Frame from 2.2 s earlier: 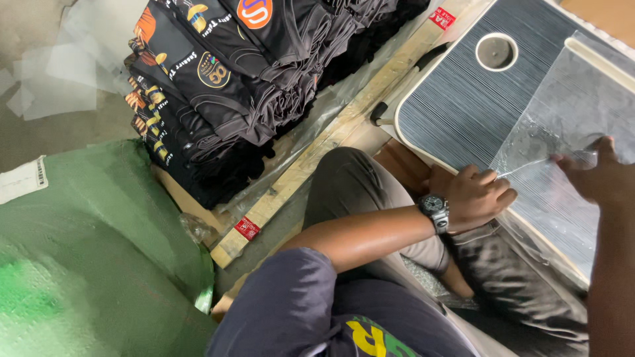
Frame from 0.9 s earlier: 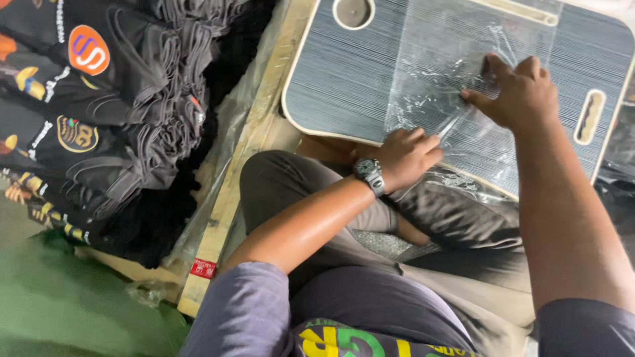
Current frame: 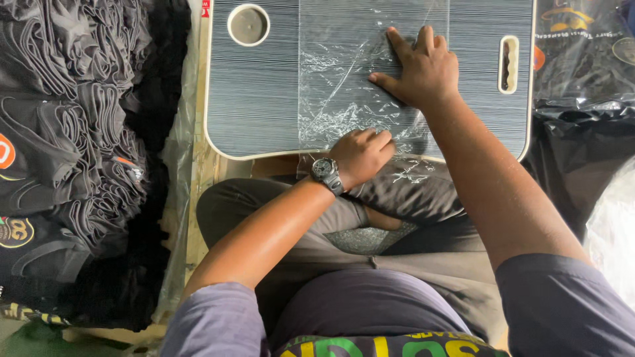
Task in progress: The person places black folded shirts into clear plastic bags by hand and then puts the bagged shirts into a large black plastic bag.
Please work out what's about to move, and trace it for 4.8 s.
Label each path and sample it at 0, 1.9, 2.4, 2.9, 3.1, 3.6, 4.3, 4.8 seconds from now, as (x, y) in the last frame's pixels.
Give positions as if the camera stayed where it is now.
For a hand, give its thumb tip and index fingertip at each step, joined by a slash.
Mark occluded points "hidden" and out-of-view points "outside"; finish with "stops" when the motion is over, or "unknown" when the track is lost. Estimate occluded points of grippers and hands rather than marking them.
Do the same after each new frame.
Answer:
clear plastic bag: (372, 79) (359, 53) stops
black folded shirt with orange logo: (20, 151) (39, 145) (24, 149) (61, 145) (83, 146) (396, 80) (436, 42) (453, 128)
right hand: (369, 83)/(393, 34) (63, 127)/(52, 101) (24, 151)/(23, 109) (102, 173)/(103, 147) (148, 174)/(141, 151) (458, 144)/(460, 89) (465, 101)/(460, 77) (462, 161)/(461, 128)

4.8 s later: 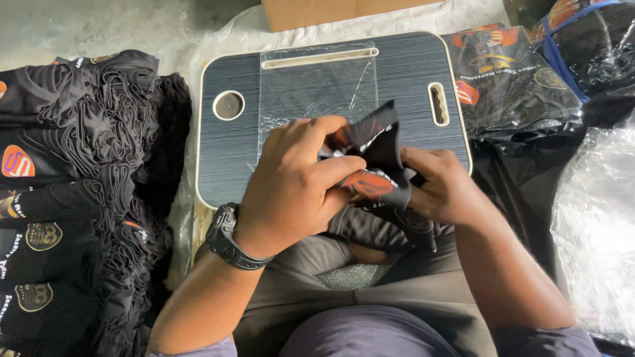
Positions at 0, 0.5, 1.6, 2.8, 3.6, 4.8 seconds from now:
clear plastic bag: (317, 104) (317, 104) (317, 104) (310, 127) (326, 121) (405, 146)
black folded shirt with orange logo: (372, 169) (378, 201) (390, 216) (399, 208) (374, 216) (374, 160)
left hand: (353, 182)/(363, 170) (355, 202)/(361, 199) (393, 191)/(397, 182) (341, 197)/(339, 188) (333, 191)/(338, 166) (346, 256)/(337, 163)
right hand: (385, 193)/(378, 168) (390, 231)/(388, 199) (409, 253)/(409, 242) (404, 216)/(409, 212) (378, 224)/(381, 213) (387, 183)/(379, 176)

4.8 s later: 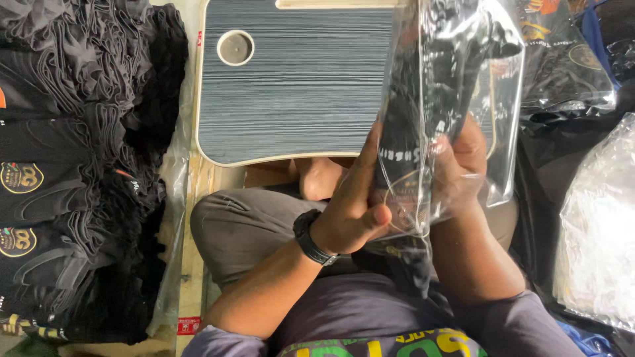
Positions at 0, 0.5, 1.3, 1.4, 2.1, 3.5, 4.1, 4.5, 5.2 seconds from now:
clear plastic bag: (446, 109) (399, 94) (359, 115) (360, 114) (353, 116) (359, 88) (350, 85) (347, 81) (348, 88)
black folded shirt with orange logo: (427, 119) (387, 103) (336, 141) (345, 140) (352, 127) (359, 89) (352, 85) (347, 76) (348, 82)
left hand: (390, 223)/(381, 120) (341, 171)/(356, 147) (287, 104)/(292, 119) (289, 111)/(295, 120) (291, 97)/(298, 114) (319, 185)/(318, 175) (316, 183)/(312, 176) (313, 184)/(311, 167) (305, 188)/(309, 159)
right hand: (435, 147)/(420, 140) (366, 84)/(372, 56) (315, 144)/(314, 135) (321, 130)/(316, 125) (386, 146)/(370, 106) (323, 194)/(318, 161) (321, 147)/(328, 108) (318, 131)/(322, 86) (398, 192)/(398, 143)

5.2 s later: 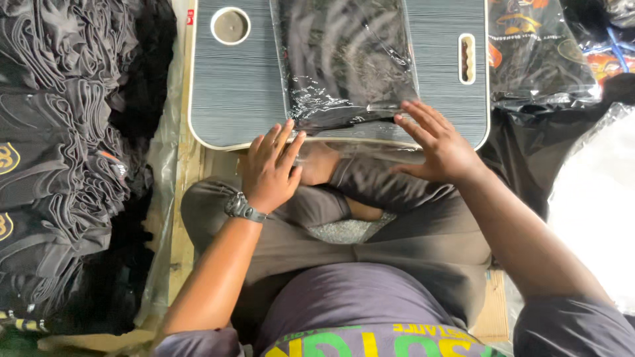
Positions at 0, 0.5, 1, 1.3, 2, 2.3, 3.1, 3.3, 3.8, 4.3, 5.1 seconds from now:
clear plastic bag: (347, 64) (346, 52) (343, 49) (339, 50) (341, 52) (337, 55) (338, 66) (339, 66) (343, 68) (399, 79) (495, 24)
black folded shirt with orange logo: (347, 60) (346, 49) (343, 46) (339, 46) (341, 49) (338, 52) (338, 66) (339, 66) (343, 68) (399, 79) (497, 27)
left hand: (300, 170)/(305, 138) (298, 146)/(299, 143) (290, 129)/(285, 117) (292, 132)/(299, 118) (290, 131)/(294, 118) (288, 137)/(291, 128) (337, 54)/(319, 27) (335, 51)/(316, 25) (290, 52)/(263, 21) (379, 34)/outside (301, 79)/(297, 60)
right hand: (394, 175)/(395, 123) (413, 133)/(411, 123) (415, 109)/(416, 109) (410, 109)/(422, 96) (366, 151)/(382, 109) (336, 159)/(332, 110) (338, 65)/(355, 30) (344, 59)/(359, 23) (347, 144)/(338, 128) (416, 134)/(422, 130) (539, 32)/(540, 38)

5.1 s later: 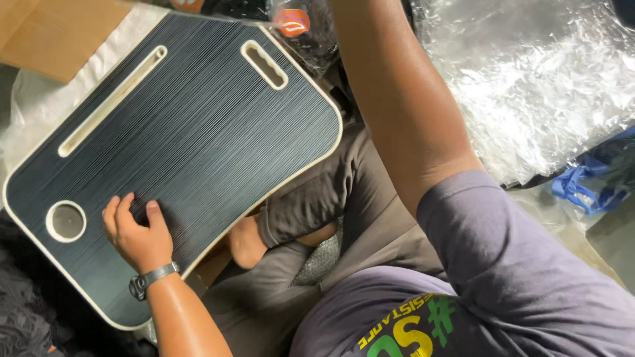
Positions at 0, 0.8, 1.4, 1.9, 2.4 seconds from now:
clear plastic bag: (253, 10) (319, 5) stops
black folded shirt with orange logo: (258, 10) (319, 5) stops
clear plastic bag: (526, 79) (526, 79) (529, 66) (300, 146) (176, 214)
left hand: (152, 210)/(132, 201) (152, 210)/(132, 200) (155, 209)/(135, 199) (119, 262)/(118, 238) (67, 322)/(95, 256)
right hand: outside (418, 104)/(443, 56) (491, 100)/(479, 90) (305, 203)/(277, 214) (255, 201)/(236, 226)

